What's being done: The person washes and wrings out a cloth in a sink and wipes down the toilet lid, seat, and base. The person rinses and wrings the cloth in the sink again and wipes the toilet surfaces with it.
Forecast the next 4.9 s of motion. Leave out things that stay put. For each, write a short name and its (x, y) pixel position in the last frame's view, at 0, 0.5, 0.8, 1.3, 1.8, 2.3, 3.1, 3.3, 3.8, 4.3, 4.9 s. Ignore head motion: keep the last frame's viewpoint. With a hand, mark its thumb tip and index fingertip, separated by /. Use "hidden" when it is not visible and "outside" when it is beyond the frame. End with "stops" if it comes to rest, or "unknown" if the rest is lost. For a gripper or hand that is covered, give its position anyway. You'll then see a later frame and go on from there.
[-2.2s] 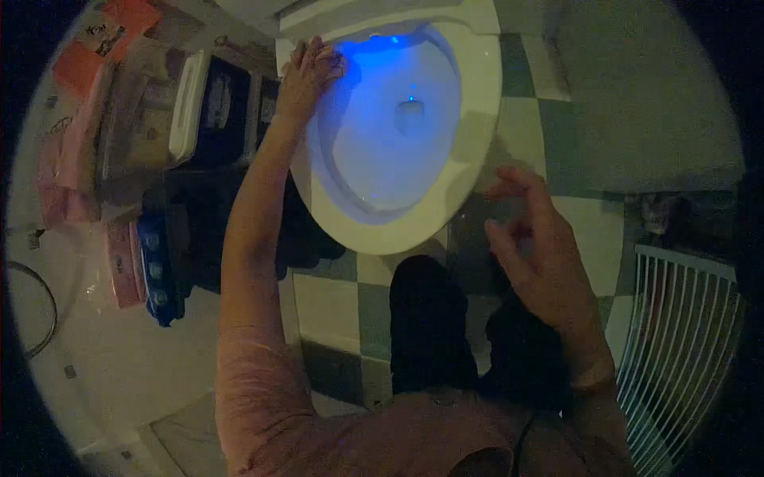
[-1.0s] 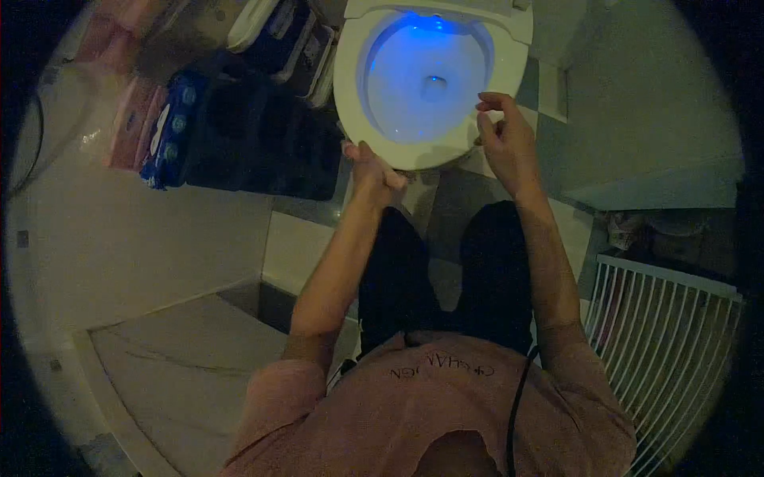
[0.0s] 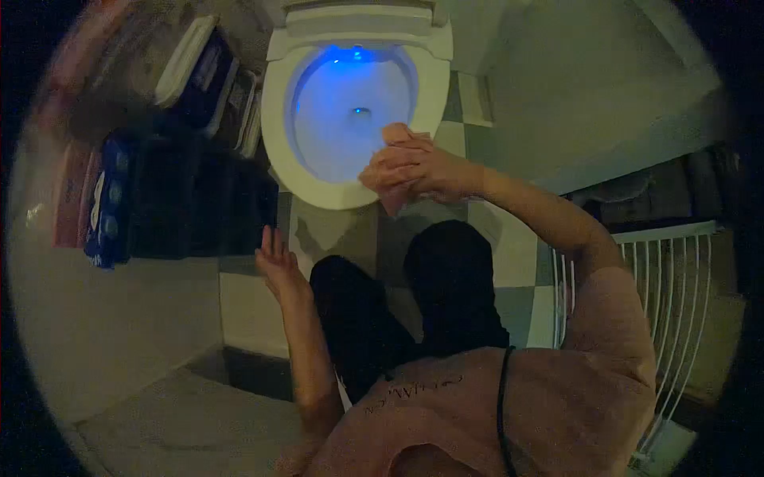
pink cloth: (392, 171) (467, 87) (483, 130) (516, 401) hidden hidden outside outside outside hidden hidden
left hand: (253, 248)/(267, 225) (233, 240)/(244, 222) (253, 263)/(254, 246) outside unknown
right hand: (416, 194)/(386, 189) (454, 85)/(454, 85) (465, 190)/(474, 188) (557, 361)/(521, 356) unknown

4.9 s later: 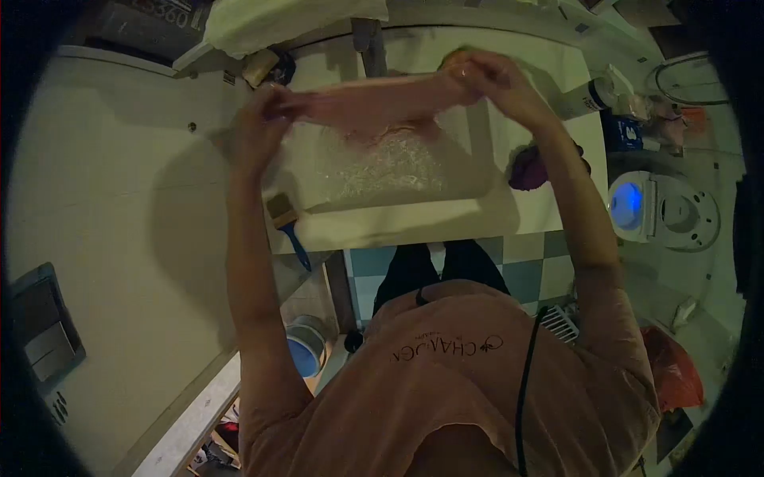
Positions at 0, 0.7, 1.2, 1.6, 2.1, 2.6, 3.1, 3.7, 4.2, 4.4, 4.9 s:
pink cloth: (376, 105) (398, 144) (387, 148) (381, 151) (378, 152) (391, 144) (412, 131) (437, 144) (465, 160) (426, 152) (405, 160)
left hand: (298, 111)/(294, 100) (391, 173)/(389, 163) (354, 141)/(348, 142) (351, 168)/(353, 154) (382, 142)/(373, 136) (378, 137)/(392, 141) (374, 123)/(419, 113) (387, 143)/(392, 142) (434, 137)/(466, 147) (421, 143)/(432, 148) (420, 160)/(417, 169)
right hand: (459, 69)/(446, 68) (392, 181)/(385, 164) (408, 153)/(418, 138) (372, 160)/(378, 149) (393, 155)/(393, 144) (386, 180)/(381, 173) (440, 97)/(401, 110) (369, 140)/(376, 138) (509, 107)/(454, 105) (416, 94)/(383, 94) (383, 147)/(374, 140)

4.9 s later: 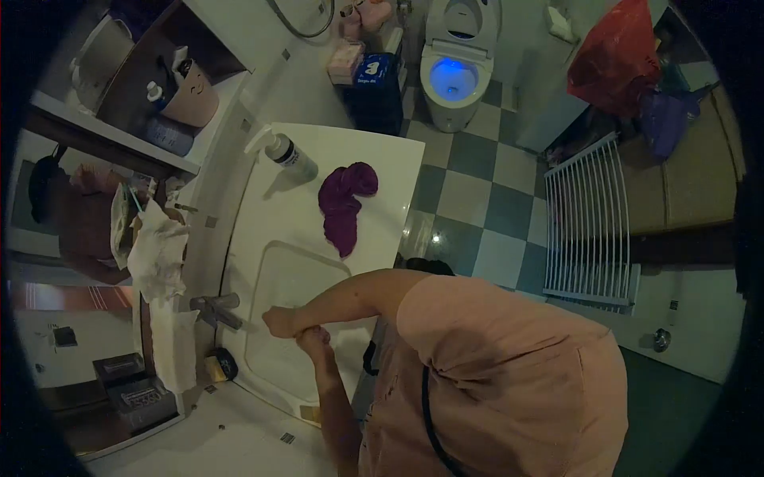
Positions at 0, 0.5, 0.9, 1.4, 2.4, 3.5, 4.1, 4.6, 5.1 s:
pink cloth: (289, 337) (304, 335) (390, 272) (549, 171) (516, 66) (499, 53) (509, 71) (490, 0) (438, 54)
left hand: (304, 320)/(308, 325) (312, 329)/(301, 333) (409, 274)/(391, 270) (543, 154)/(542, 160) (493, 60)/(491, 64) (464, 24)/(458, 26) (439, 125)/(439, 130) (417, 174)/(415, 173) (406, 161)/(404, 164)
right hand: (280, 344)/(276, 344) (326, 346)/(320, 344) (397, 270)/(382, 262) (562, 167)/(559, 161) (543, 57)/(532, 63) (498, 49)/(489, 49) (501, 74)/(499, 67) (487, 4)/(479, 1) (431, 48)/(427, 42)

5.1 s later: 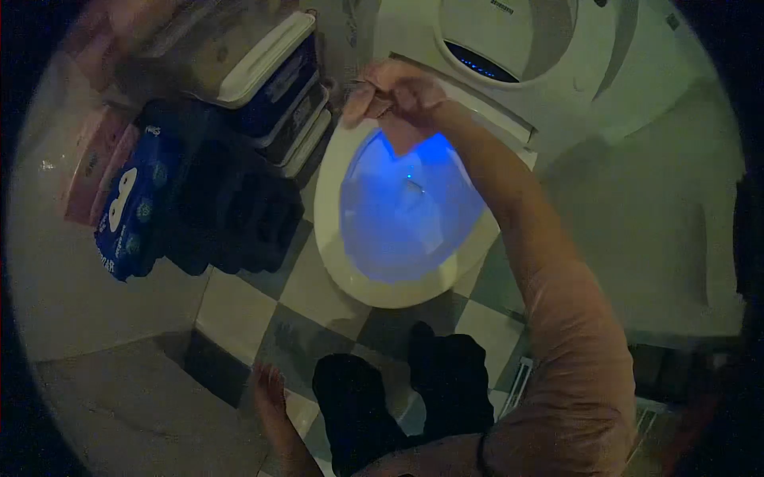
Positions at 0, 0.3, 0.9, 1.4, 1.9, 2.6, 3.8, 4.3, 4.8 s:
pink cloth: (394, 105) (533, 148) (596, 213) (363, 265) (464, 108) (414, 269) (508, 127) (552, 270) (646, 149)
white toilet seat: (501, 36) (501, 36) (468, 82) (422, 178) (414, 194) (422, 190) (415, 204) (437, 178) (488, 80)
left hand: (255, 372)/(259, 362) (249, 338)/(252, 327) (259, 211)/(312, 163) (270, 260)/(325, 234) (296, 258)/(335, 237) (301, 256)/(341, 237) (351, 259)/(319, 231) (312, 204)/(303, 151) (241, 258)/(257, 235)
right hand: (378, 82)/(372, 64) (520, 119)/(522, 84) (590, 166)/(598, 143) (339, 261)/(306, 231) (467, 94)/(462, 59) (356, 287)/(364, 255) (542, 121)/(551, 109) (529, 276)/(553, 269) (604, 100)/(628, 99)

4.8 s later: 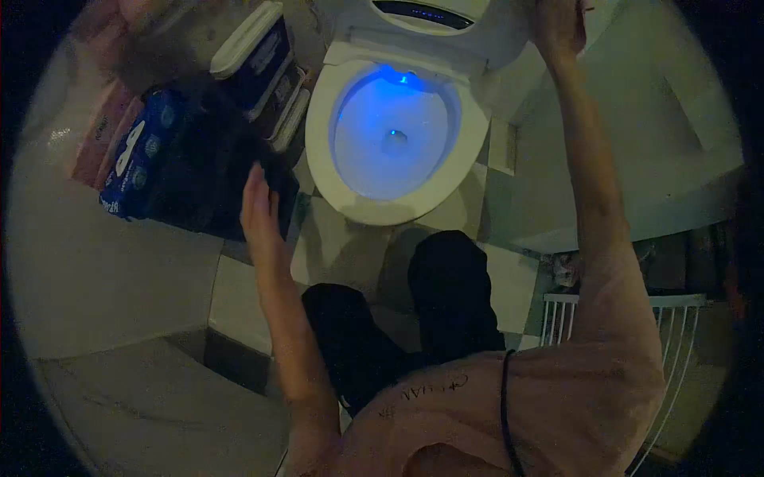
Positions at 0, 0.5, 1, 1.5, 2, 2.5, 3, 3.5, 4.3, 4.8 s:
pink cloth: (573, 21) outside outside (311, 191) (502, 173) (494, 172) (465, 132) (464, 148) (438, 230) hidden
white toilet seat: (430, 14) outside outside stops
left hand: (238, 179)/(252, 168) (255, 293)/(260, 283) (258, 319)/(261, 308) (266, 284)/(271, 276) (332, 254)/(332, 243) (343, 188)/(322, 176) (320, 200)/(345, 185) (333, 211)/(301, 207) (449, 229)/(450, 220) unknown
right hand: outside outside outside (295, 219)/(288, 196) (521, 172)/(510, 169) (490, 182)/(500, 169) (462, 116)/(461, 115) (469, 139)/(466, 138) (451, 188)/(432, 198) (470, 125)/(482, 112)

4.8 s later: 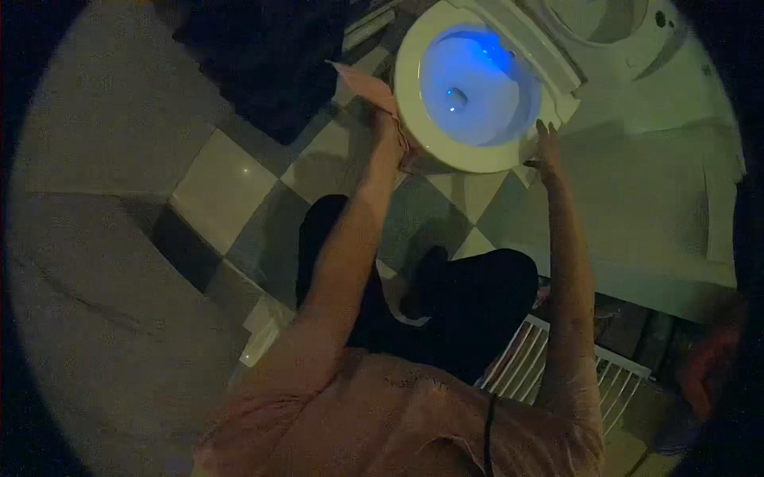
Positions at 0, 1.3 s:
right hand: (534, 129)/(545, 126) (509, 136)/(540, 117)

